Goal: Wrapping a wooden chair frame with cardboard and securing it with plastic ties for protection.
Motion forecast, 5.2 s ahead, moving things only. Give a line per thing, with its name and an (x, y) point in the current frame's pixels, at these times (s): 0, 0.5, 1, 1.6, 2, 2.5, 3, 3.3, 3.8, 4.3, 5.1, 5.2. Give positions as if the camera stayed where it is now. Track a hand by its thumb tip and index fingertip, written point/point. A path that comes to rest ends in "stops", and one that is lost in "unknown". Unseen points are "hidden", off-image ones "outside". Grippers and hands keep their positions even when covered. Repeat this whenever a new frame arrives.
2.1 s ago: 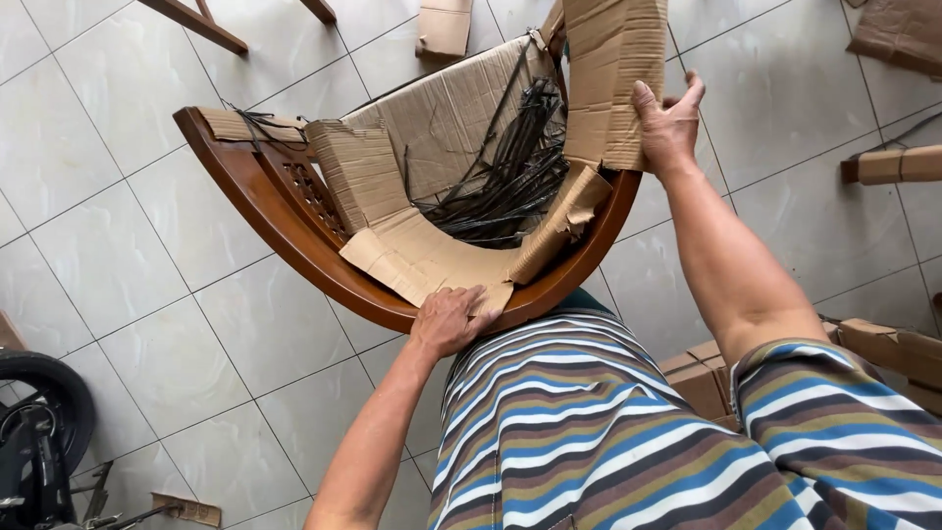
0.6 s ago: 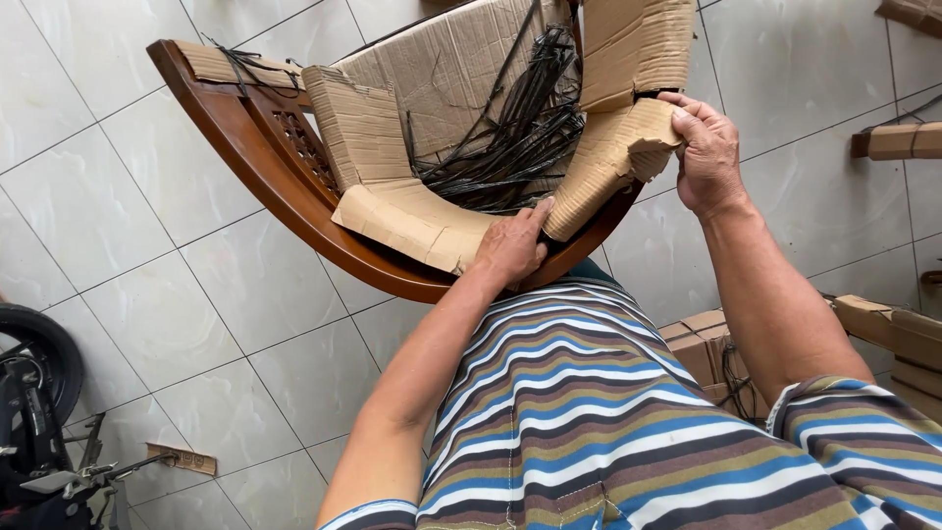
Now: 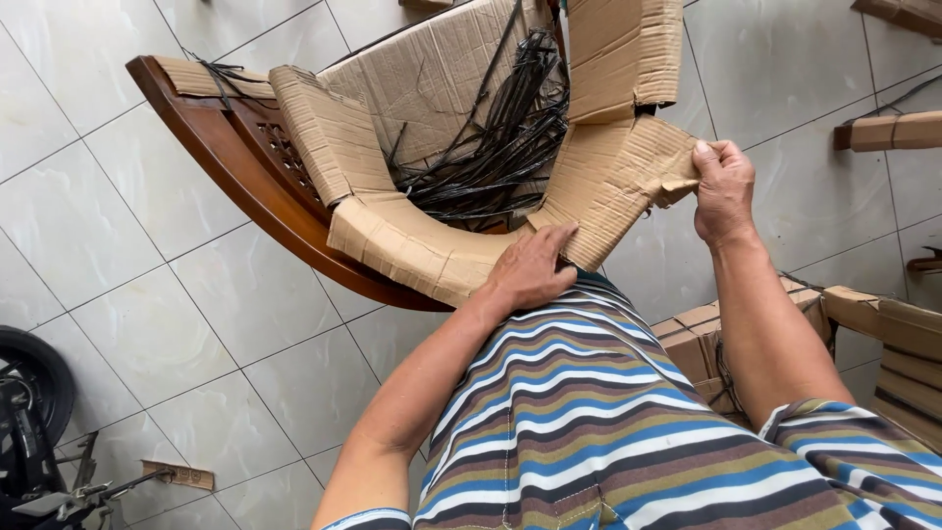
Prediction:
large slit corrugated cardboard sheet: (508, 253) (501, 246) (504, 238) (542, 209) (528, 219) (522, 222) (527, 219) (527, 213) (526, 222) (527, 204) (529, 218) (531, 219)
left hand: (571, 265)/(575, 219) (583, 245)/(562, 215) (558, 177)/(546, 189) (582, 79)/(579, 98) (563, 147)/(571, 168) (542, 167)/(534, 196) (565, 132)/(560, 173) (555, 149)/(542, 190) (560, 139)/(555, 184) (599, 181)/(578, 174) (624, 209)/(582, 182) (624, 215)/(580, 185)
right hand: (699, 144)/(702, 157) (675, 105)/(708, 85) (627, 92)/(675, 30) (628, 87)/(676, 27) (629, 89)/(677, 28) (629, 89)/(675, 27) (630, 88)/(675, 27) (629, 84)/(675, 21) (629, 86)/(673, 24) (633, 81)/(680, 18) (513, 130)/(511, 134) (521, 130)/(511, 128)

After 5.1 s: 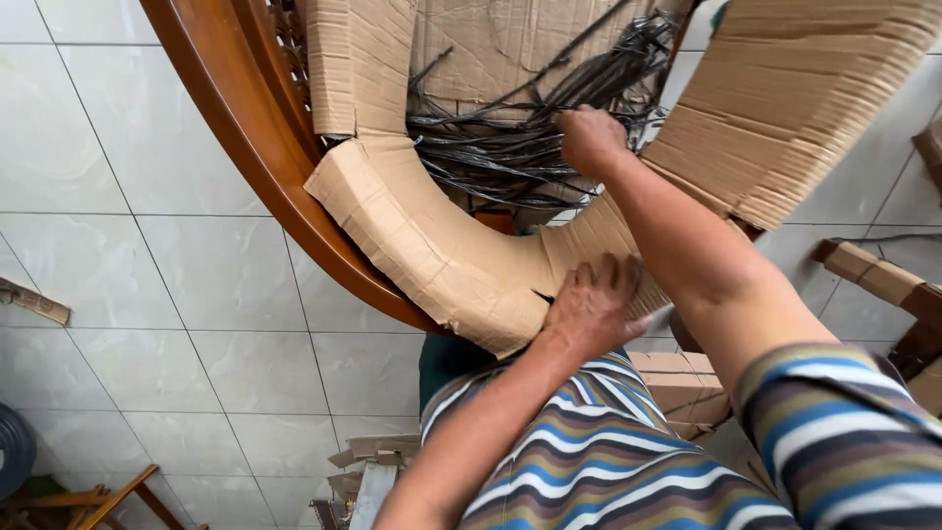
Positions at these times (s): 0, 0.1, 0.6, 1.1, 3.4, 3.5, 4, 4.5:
large slit corrugated cardboard sheet: (552, 268) (551, 265) (537, 253) (548, 292) (486, 282) (484, 275) (470, 234) (462, 219)
black plastic tie: hidden hidden (566, 96) (728, 140) (723, 488) (715, 469) (712, 405) (626, 303)
left hand: (659, 318)/(630, 264) (655, 322)/(627, 265) (653, 318)/(627, 252) (658, 331)/(638, 263) (608, 246)/(596, 209) (608, 239)/(594, 209) (628, 234)/(606, 229) (628, 235)/(602, 238)
right hand: (574, 136)/(568, 137) (579, 135)/(567, 123) (549, 107)/(549, 101) (749, 155)/(732, 160) (813, 506)/(814, 495) (788, 471)/(790, 464) (726, 394)/(721, 387) (627, 311)/(626, 300)

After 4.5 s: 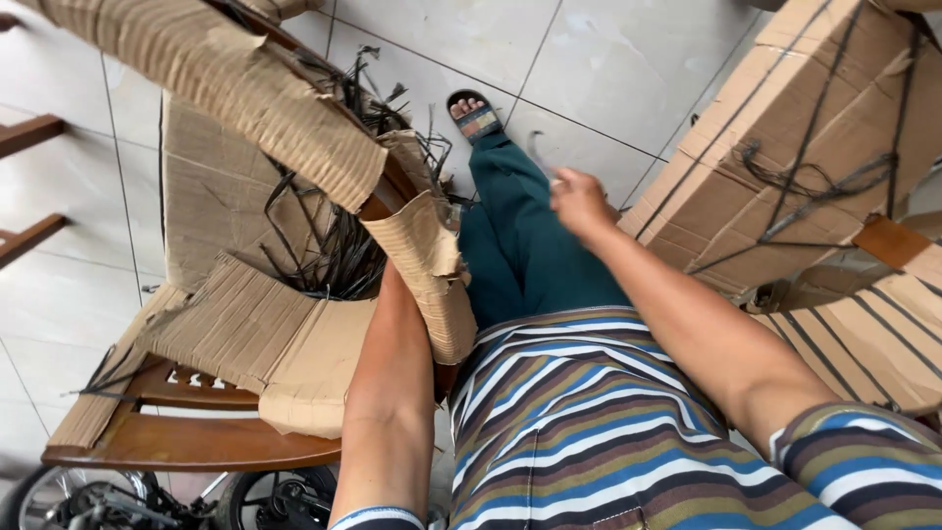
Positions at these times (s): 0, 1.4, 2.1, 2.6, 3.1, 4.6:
large slit corrugated cardboard sheet: (365, 324) (397, 344) (387, 393) (378, 399) stops
black plastic tie: (551, 177) (383, 257) (420, 304) (450, 352) (431, 355) (413, 335)
left hand: (452, 165)/(462, 173) (383, 277)/(403, 287) (417, 336)/(419, 322) (452, 338)/(445, 327) (441, 333)/(453, 312) (418, 318)/(422, 309)
right hand: (556, 183)/(550, 171) (442, 267)/(449, 277) (477, 307)/(477, 310) (463, 373)/(474, 372) (419, 394)/(433, 386) (423, 360)/(389, 341)

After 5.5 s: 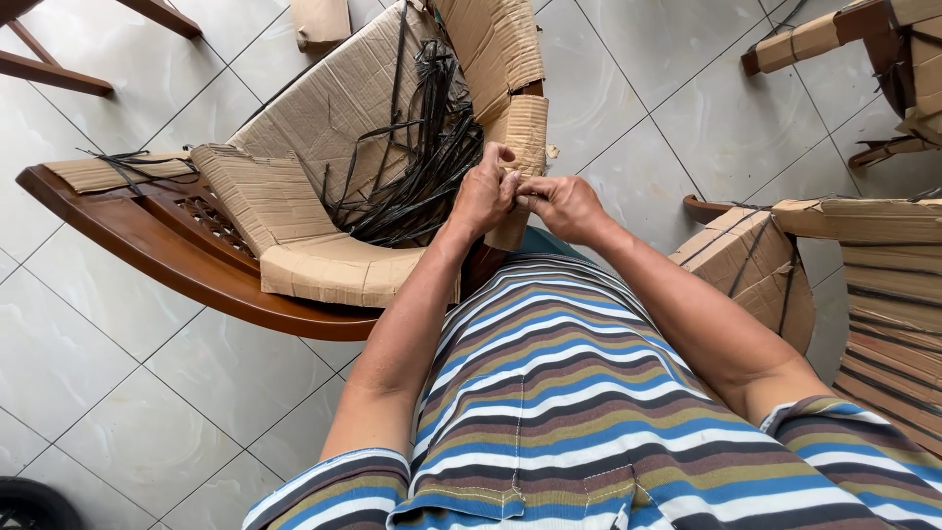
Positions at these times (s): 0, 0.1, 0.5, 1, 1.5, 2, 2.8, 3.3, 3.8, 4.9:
black plastic tie: (514, 188) (513, 188) (522, 194) (534, 202) (547, 205) (527, 184) (521, 171) (525, 178) (530, 180) (523, 201)
left hand: (514, 174)/(510, 159) (515, 178)/(512, 167) (531, 199)/(516, 205) (519, 200)/(513, 205) (542, 202)/(545, 191) (536, 195)/(535, 194) (523, 185)/(510, 161) (522, 196)/(517, 158) (527, 194)/(526, 192) (514, 210)/(512, 208)
right hand: (522, 195)/(515, 196) (521, 194)/(511, 193) (522, 188)/(516, 193) (557, 197)/(557, 206) (564, 197)/(572, 213) (537, 182)/(530, 185) (537, 182)/(535, 179) (532, 189)/(530, 187) (535, 191)/(531, 197) (542, 183)/(541, 189)

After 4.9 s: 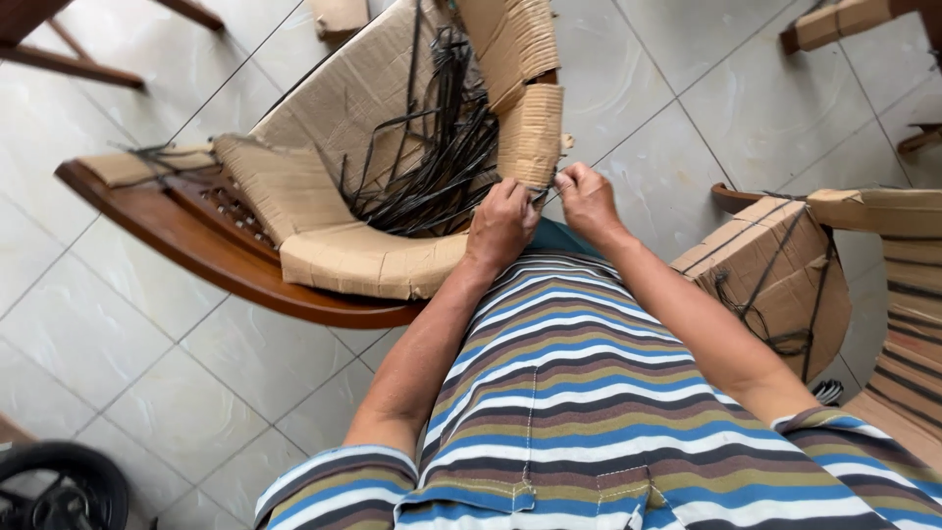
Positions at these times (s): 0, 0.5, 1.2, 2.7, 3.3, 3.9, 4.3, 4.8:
large slit corrugated cardboard sheet: (447, 253) (451, 252) (419, 288) (328, 353) (346, 347) (343, 340) (373, 323) (392, 308)
black plastic tie: (539, 193) (518, 191) stops
left hand: (529, 202)/(526, 201) (335, 237)/(286, 238) (325, 301)/(296, 292) (221, 341)/(225, 326) (138, 277)/(136, 256) (157, 271)/(120, 265) (289, 296)/(281, 281) (300, 298)/(295, 287)
right hand: (559, 174)/(558, 180) (599, 230)/(595, 230) (451, 313)/(435, 272) (273, 346)/(239, 300) (293, 328)/(267, 293) (274, 337)/(265, 294) (283, 352)/(290, 297) (359, 294)/(398, 287)

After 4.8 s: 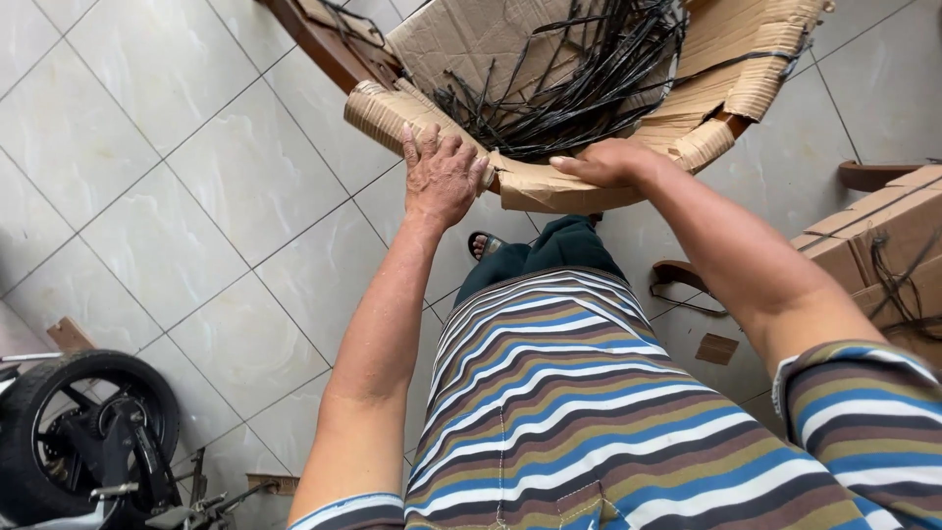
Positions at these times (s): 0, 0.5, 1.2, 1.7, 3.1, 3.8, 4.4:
large slit corrugated cardboard sheet: (626, 155) (619, 157) (618, 151) (610, 133) (606, 139) (595, 115) (541, 98)
left hand: (488, 159)/(474, 155) (440, 135)/(428, 120) (412, 122)/(352, 116) (407, 116)/(361, 116) (376, 95)/(334, 99) (377, 81)/(354, 95) (379, 83)/(354, 94)
right hand: (551, 163)/(575, 174) (489, 206)/(488, 154) (504, 195)/(500, 162) (479, 202)/(484, 149) outside outside (479, 91)/(495, 98)

